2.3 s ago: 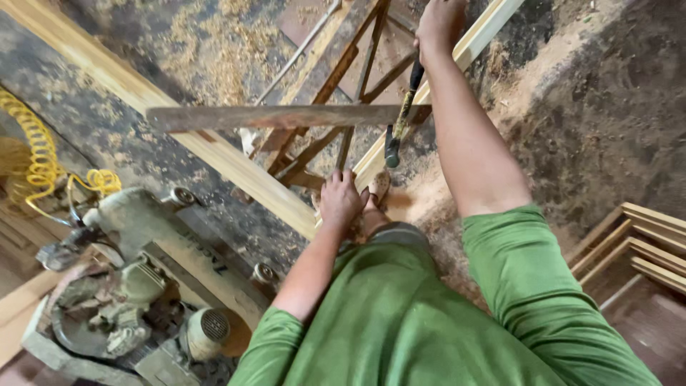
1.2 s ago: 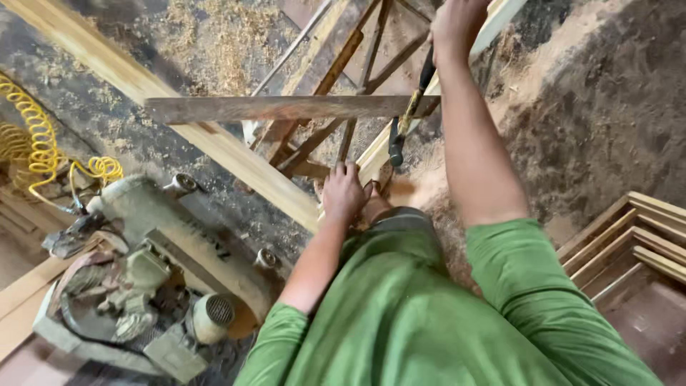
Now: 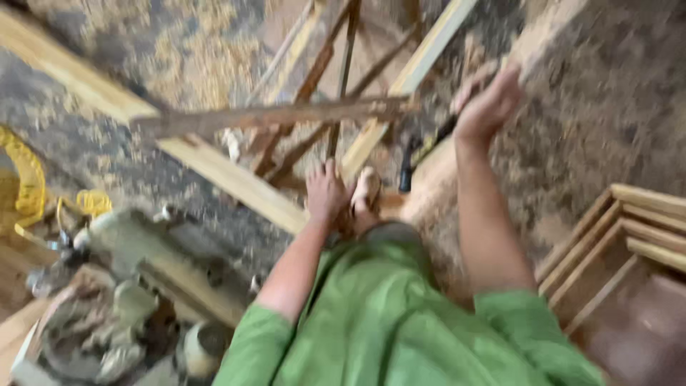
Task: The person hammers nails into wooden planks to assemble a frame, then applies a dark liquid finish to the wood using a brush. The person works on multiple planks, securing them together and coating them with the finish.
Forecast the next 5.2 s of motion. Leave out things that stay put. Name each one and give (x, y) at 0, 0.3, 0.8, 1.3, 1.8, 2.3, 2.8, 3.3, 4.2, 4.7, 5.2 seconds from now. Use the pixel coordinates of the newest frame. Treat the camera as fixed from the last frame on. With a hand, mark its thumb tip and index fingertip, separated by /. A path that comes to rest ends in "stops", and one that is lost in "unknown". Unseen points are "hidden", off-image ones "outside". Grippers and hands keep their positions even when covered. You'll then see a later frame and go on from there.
claw hammer with black and yellow handle: (437, 139) (460, 130) (407, 103) (388, 88) (387, 88) (381, 82) (391, 109) (390, 84) (397, 99) (383, 73) (374, 81)
thin pale wooden stick: hidden hidden (315, 180) (303, 241) (247, 230) hidden hidden hidden hidden hidden hidden
left hand: (354, 181)/(333, 163) (381, 125)/(375, 95) (338, 199)/(335, 177) (315, 221)/(304, 226) (355, 183)/(335, 159) (365, 176)/(341, 160) (365, 175)/(345, 167) (364, 174)/(342, 163) (365, 177)/(342, 166) (365, 172)/(343, 164) (366, 174)/(341, 158)
right hand: (517, 71)/(477, 87) (534, 80)/(497, 90) outside/(430, 33) outside outside/(390, 1) outside (418, 12)/(406, 40) outside outside/(406, 28) outside outside/(347, 7)

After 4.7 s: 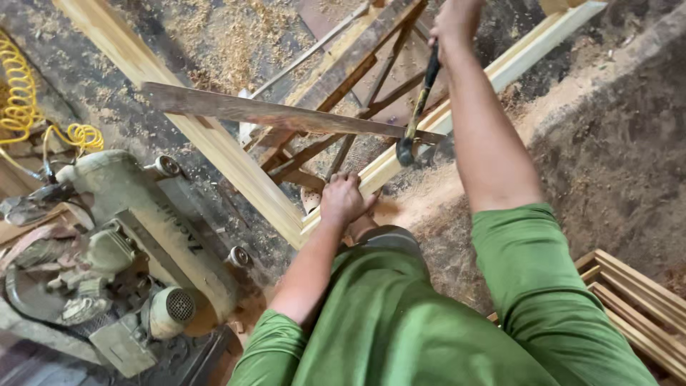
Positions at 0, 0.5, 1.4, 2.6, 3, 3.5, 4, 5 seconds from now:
claw hammer with black and yellow handle: (423, 99) (411, 104) (417, 135) (427, 161) (431, 157) (517, 160) (485, 128) (459, 127)
flat wooden slat with one dark face: (292, 117) (292, 117) (292, 117) (292, 117) (292, 117) (296, 120) (303, 129) outside
large pale wooden frame: (386, 166) (389, 168) (386, 167) (388, 167) (397, 158) (450, 124) (454, 121) (403, 158)
left hand: (375, 196)/(356, 180) (376, 199)/(355, 174) (373, 199)/(355, 184) (376, 197)/(357, 179) (374, 195)/(356, 178) (433, 159)/(416, 127) (428, 170)/(421, 144) outside
right hand: outside/(444, 9) outside/(409, 18) (438, 28)/(421, 59) (479, 158)/(457, 150) (515, 70)/(488, 94) (626, 88)/(577, 107) (580, 38)/(533, 72) (572, 35)/(533, 68)

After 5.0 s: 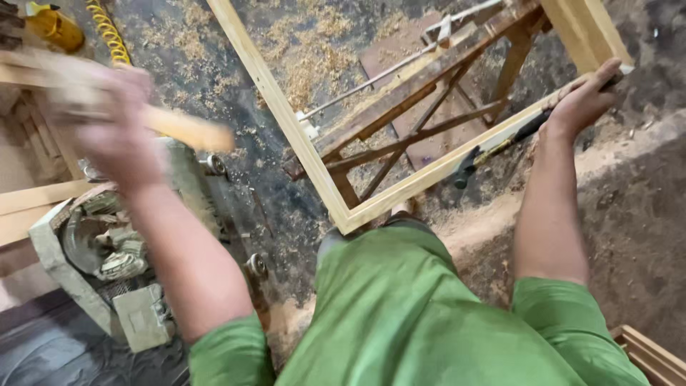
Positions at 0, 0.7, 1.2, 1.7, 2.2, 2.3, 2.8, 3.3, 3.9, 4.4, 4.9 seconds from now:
claw hammer with black and yellow handle: (514, 137) (520, 137) (507, 153) (513, 145) (511, 149) (514, 142) (510, 157) (496, 166) (364, 217) (280, 197) (286, 154)
flat wooden slat with one dark face: (134, 113) (260, 172) (246, 186) (245, 178) (244, 180) (247, 180) (248, 183) (251, 180) (274, 171) (247, 185) (249, 114)
large pale wooden frame: (461, 159) (453, 162) (449, 172) (457, 165) (468, 155) (470, 151) (469, 159) (477, 155) (468, 157) stops
left hand: (114, 78)/(111, 72) (313, 141)/(304, 131) (307, 157)/(305, 142) (309, 154)/(307, 141) (312, 152)/(311, 136) (313, 158)/(309, 141) (312, 157)/(310, 144) (311, 149)/(310, 135) (308, 148)/(314, 148) (267, 169)/(273, 161) (252, 108)/(256, 102)
right hand: (619, 65)/(584, 91) (615, 68)/(600, 78) (613, 85)/(583, 97) (629, 77)/(595, 92) (613, 80)/(592, 94) (614, 70)/(592, 87) (603, 94)/(583, 105) (584, 140)/(556, 152) (429, 231)/(404, 228) (344, 178)/(325, 192) (329, 117)/(315, 133)

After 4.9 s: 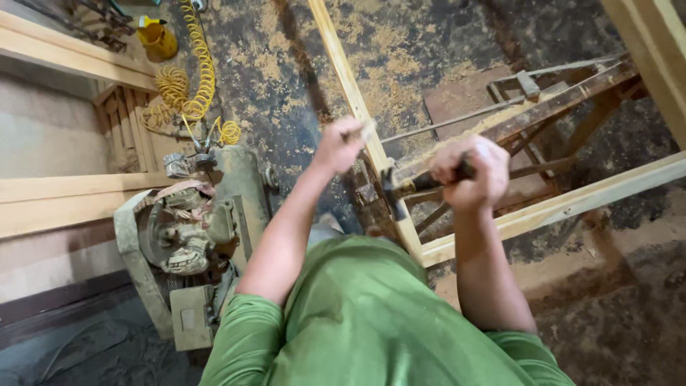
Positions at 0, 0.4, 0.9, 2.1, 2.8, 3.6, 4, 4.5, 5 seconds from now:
claw hammer with black and yellow handle: (423, 182) (393, 139) (347, 79) (360, 87) (391, 52) (344, 60) (333, 53) (332, 70) (326, 55)
flat wooden slat with one dark face: (348, 137) (325, 77) (294, 97) (321, 77) (332, 82) (282, 70) (278, 57) (286, 70) (283, 69)
left hand: (366, 133)/(369, 128) (334, 83)/(334, 75) (335, 60)/(325, 41) (340, 46)/(319, 23) (362, 83)/(379, 83) (367, 66)/(368, 63) (369, 56)/(367, 57) (368, 73)/(369, 68) (365, 64)/(365, 62)
right hand: (479, 154)/(458, 166) (418, 96)/(406, 116) (345, 16)/(342, 36) (372, 89)/(368, 100) (452, 38)/(432, 54) (351, 8)/(346, 28) outside/(326, 12) (329, 2)/(328, 11) (331, 30)/(330, 41)

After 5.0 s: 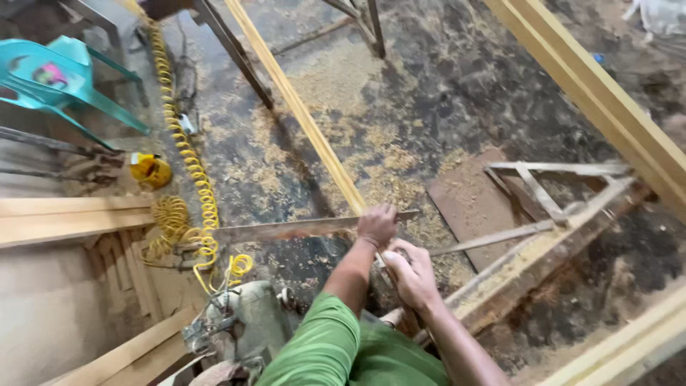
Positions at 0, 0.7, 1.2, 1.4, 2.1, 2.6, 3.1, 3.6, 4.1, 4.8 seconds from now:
claw hammer with black and yellow handle: (390, 277) (414, 308) (483, 371) (486, 366) (404, 307) (389, 286) (356, 230) (368, 225) (428, 247) (412, 305)
flat wooden slat with one dark face: (311, 226) (313, 223) (345, 251) (367, 278) (369, 199) (251, 192) (321, 215) (391, 171) (437, 223) (429, 277)
left hand: (393, 212)/(393, 209) (393, 212)/(394, 210) (415, 245)/(418, 240) (432, 286)/(442, 274) (380, 202)/(398, 195) (246, 150)/(289, 135) (359, 217)/(398, 157) (375, 217)/(383, 207) (390, 237)/(395, 226) (379, 273)/(386, 266)
right hand: (391, 250)/(390, 258) (421, 330)/(420, 333) outside outside (443, 348)/(431, 339) (401, 283)/(398, 275) (340, 210)/(346, 207) (381, 186)/(377, 182) (488, 250)/(497, 224) (404, 312)/(408, 303)

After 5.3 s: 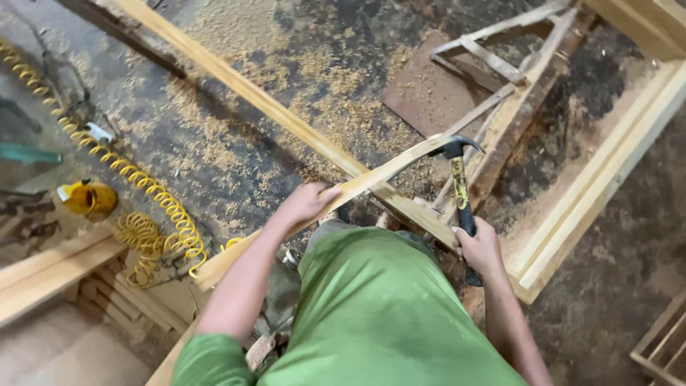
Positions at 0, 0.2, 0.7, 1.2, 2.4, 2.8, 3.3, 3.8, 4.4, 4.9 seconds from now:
claw hammer with black and yellow handle: (462, 204) (462, 203) (423, 201) (423, 201) (447, 164) (437, 206) (442, 218) (436, 200) (439, 194) (423, 196)
flat wooden slat with one dark face: (327, 204) (307, 221) (285, 246) (289, 241) (328, 212) (292, 235) (292, 244) (295, 233) (286, 240) (290, 240)
left hand: (339, 190)/(326, 200) (320, 206)/(308, 220) (310, 218)/(294, 235) (309, 220)/(293, 236) (328, 206)/(323, 227) (312, 218)/(298, 231) (318, 222)/(301, 232) stops
right hand: (455, 229)/(462, 233) (453, 232)/(459, 227) (432, 216)/(430, 234) (434, 209)/(426, 227) (443, 192)/(449, 188) (429, 226)/(435, 237) (432, 226)/(437, 241) (441, 215)/(432, 231) (445, 205)/(438, 221) (432, 210)/(428, 230)

